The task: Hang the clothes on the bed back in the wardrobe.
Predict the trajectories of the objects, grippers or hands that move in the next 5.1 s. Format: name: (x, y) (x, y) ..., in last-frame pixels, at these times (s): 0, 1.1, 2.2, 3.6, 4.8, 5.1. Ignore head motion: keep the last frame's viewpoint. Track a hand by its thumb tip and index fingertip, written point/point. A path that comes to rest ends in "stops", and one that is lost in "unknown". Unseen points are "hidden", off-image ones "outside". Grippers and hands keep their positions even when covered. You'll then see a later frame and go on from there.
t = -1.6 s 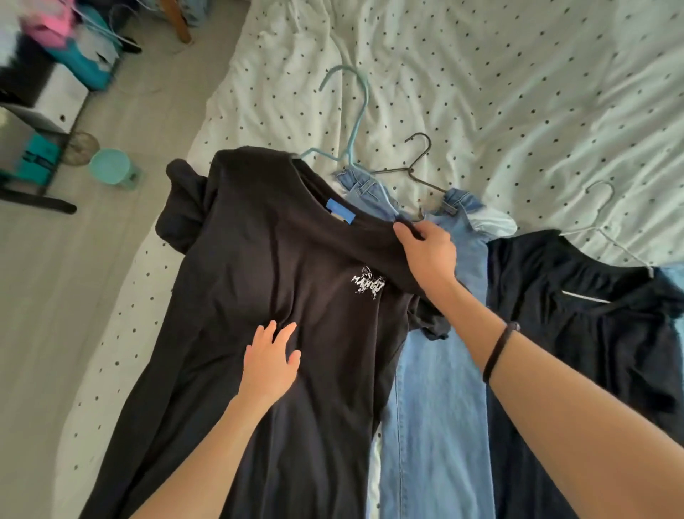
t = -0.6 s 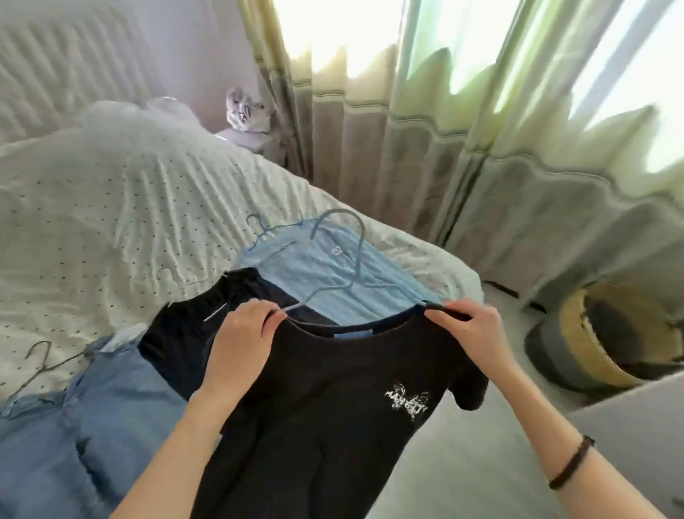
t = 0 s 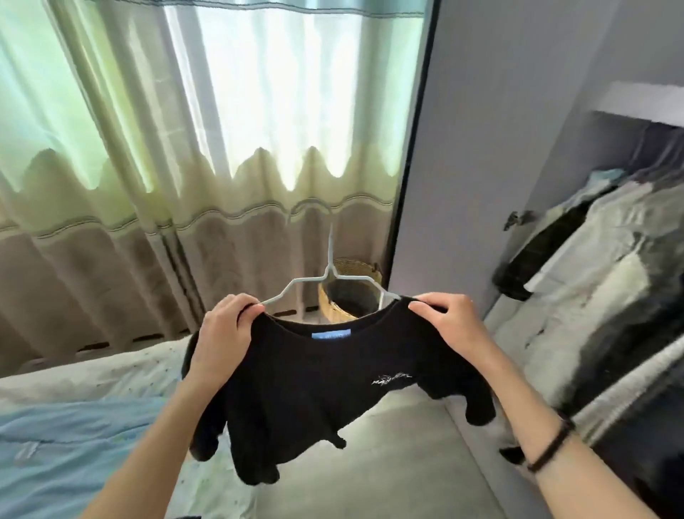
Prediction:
black T-shirt with white logo on hanger: (326, 380) (564, 424) outside outside hidden hidden
left hand: (255, 307)/(258, 308) (559, 299)/(567, 300) outside outside (276, 380)/(265, 355) outside
right hand: (409, 303)/(406, 299) outside outside outside (325, 344)/(326, 315) (177, 458)/(179, 425)

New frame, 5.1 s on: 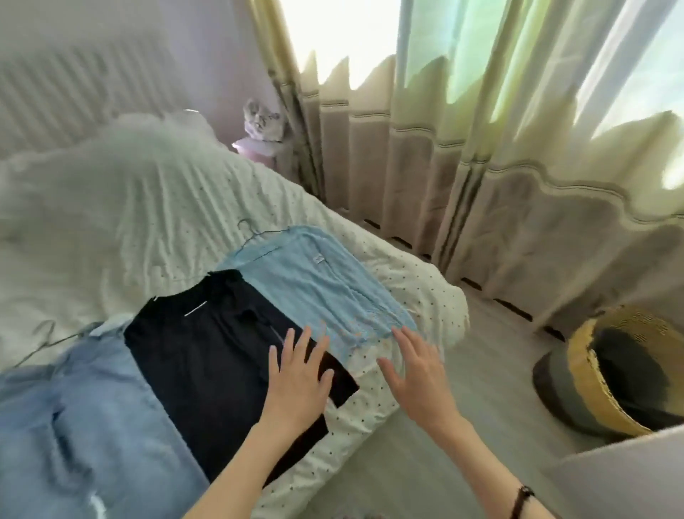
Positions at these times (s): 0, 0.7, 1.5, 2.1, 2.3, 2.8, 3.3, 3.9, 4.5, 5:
blue jeans on hanger: (80, 439) (80, 439) (80, 439) (113, 429) (94, 427) (42, 418) (90, 344) (490, 418) outside outside
left hand: (327, 372)/(322, 348) (86, 507)/(63, 489) (1, 435)/outside (30, 404)/(9, 395) outside outside outside (499, 208)/(457, 229) outside unknown
right hand: (379, 355)/(391, 332) (178, 400)/(183, 368) (87, 340)/(98, 324) (79, 334)/(95, 332) (70, 333)/(83, 329) (57, 295)/(77, 295) (143, 211)/(171, 208) outside unknown

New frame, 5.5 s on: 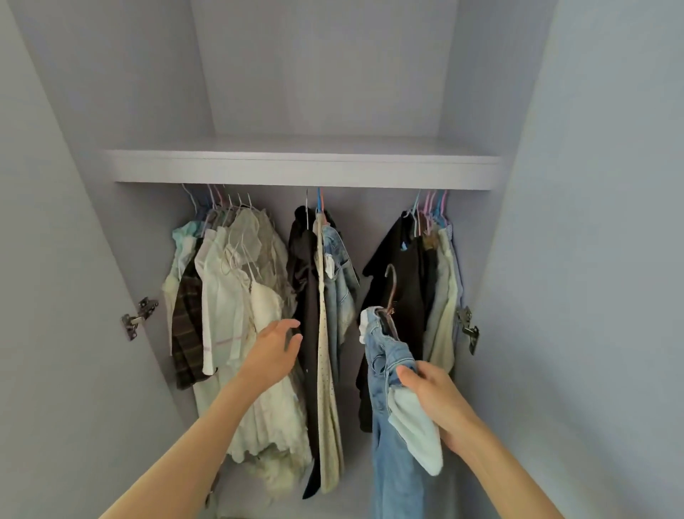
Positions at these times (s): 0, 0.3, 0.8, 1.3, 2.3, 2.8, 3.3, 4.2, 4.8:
blue jeans on hanger: (395, 423) (365, 375) (343, 320) (346, 315) (333, 288) (319, 285) (314, 285) (308, 346) hidden
left hand: (297, 330)/(297, 317) (303, 309)/(302, 297) (333, 259)/(308, 240) (335, 251)/(306, 238) (302, 256)/(299, 240) (301, 263)/(295, 240) (301, 265)/(293, 244) outside unknown
right hand: (394, 366)/(389, 378) (377, 310)/(372, 320) (352, 262)/(350, 267) (346, 259)/(345, 262) (336, 226)/(338, 232) (310, 229)/(313, 235) (304, 239)/(315, 231) (117, 450)/(101, 419) unknown

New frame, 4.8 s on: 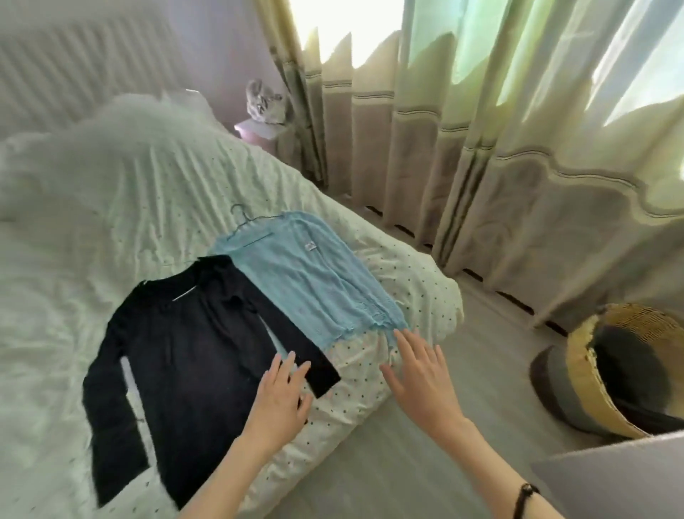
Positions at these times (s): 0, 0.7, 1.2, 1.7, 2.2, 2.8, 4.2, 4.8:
black long-sleeved top on hanger: (192, 375) (192, 375) (192, 375) (222, 357) (190, 326) (262, 276) outside outside
left hand: (312, 385)/(303, 366) (186, 342)/(179, 330) (197, 344)/(181, 332) (201, 350)/(194, 340) (136, 286)/(125, 275) (228, 194)/(231, 198) outside unknown
right hand: (380, 362)/(393, 338) (250, 273)/(255, 258) (206, 267)/(207, 257) (190, 264)/(198, 266) (190, 228)/(195, 234) (325, 194)/(325, 198) unknown

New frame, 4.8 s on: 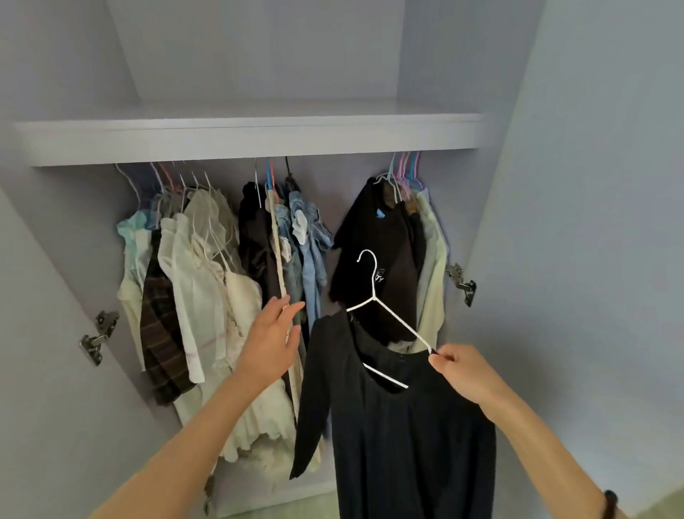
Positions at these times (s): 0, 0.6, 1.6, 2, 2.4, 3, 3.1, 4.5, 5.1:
black long-sleeved top on hanger: (401, 433) (362, 268) (365, 260) stops
left hand: (295, 323)/(298, 299) (292, 164)/(287, 125) (277, 167)/(280, 131) (208, 266)/(205, 238) outside unknown
right hand: (432, 354)/(444, 369) (378, 220)/(378, 228) (387, 206)/(398, 199) (283, 242)/(289, 220) (42, 460)/(57, 395) unknown

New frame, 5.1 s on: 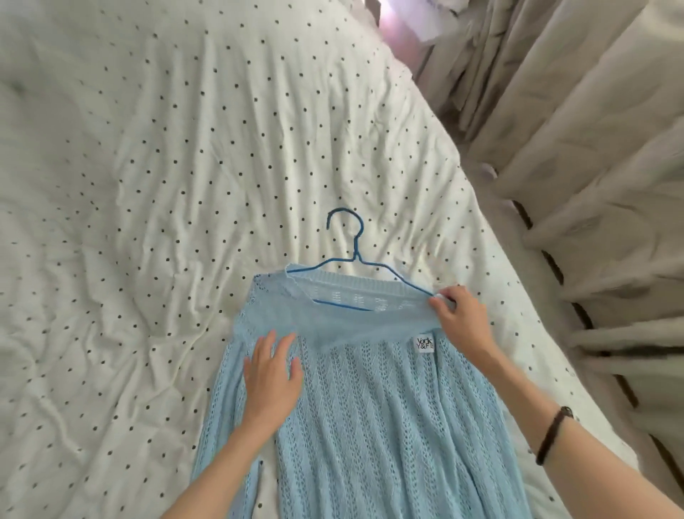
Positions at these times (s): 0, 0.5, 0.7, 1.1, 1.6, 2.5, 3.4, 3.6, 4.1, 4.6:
light blue knit sweater on hanger: (363, 412) outside outside hidden hidden hidden hidden hidden hidden hidden
left hand: (294, 354)/(290, 334) (427, 418)/(426, 423) outside unknown
right hand: (432, 294)/(430, 297) outside unknown

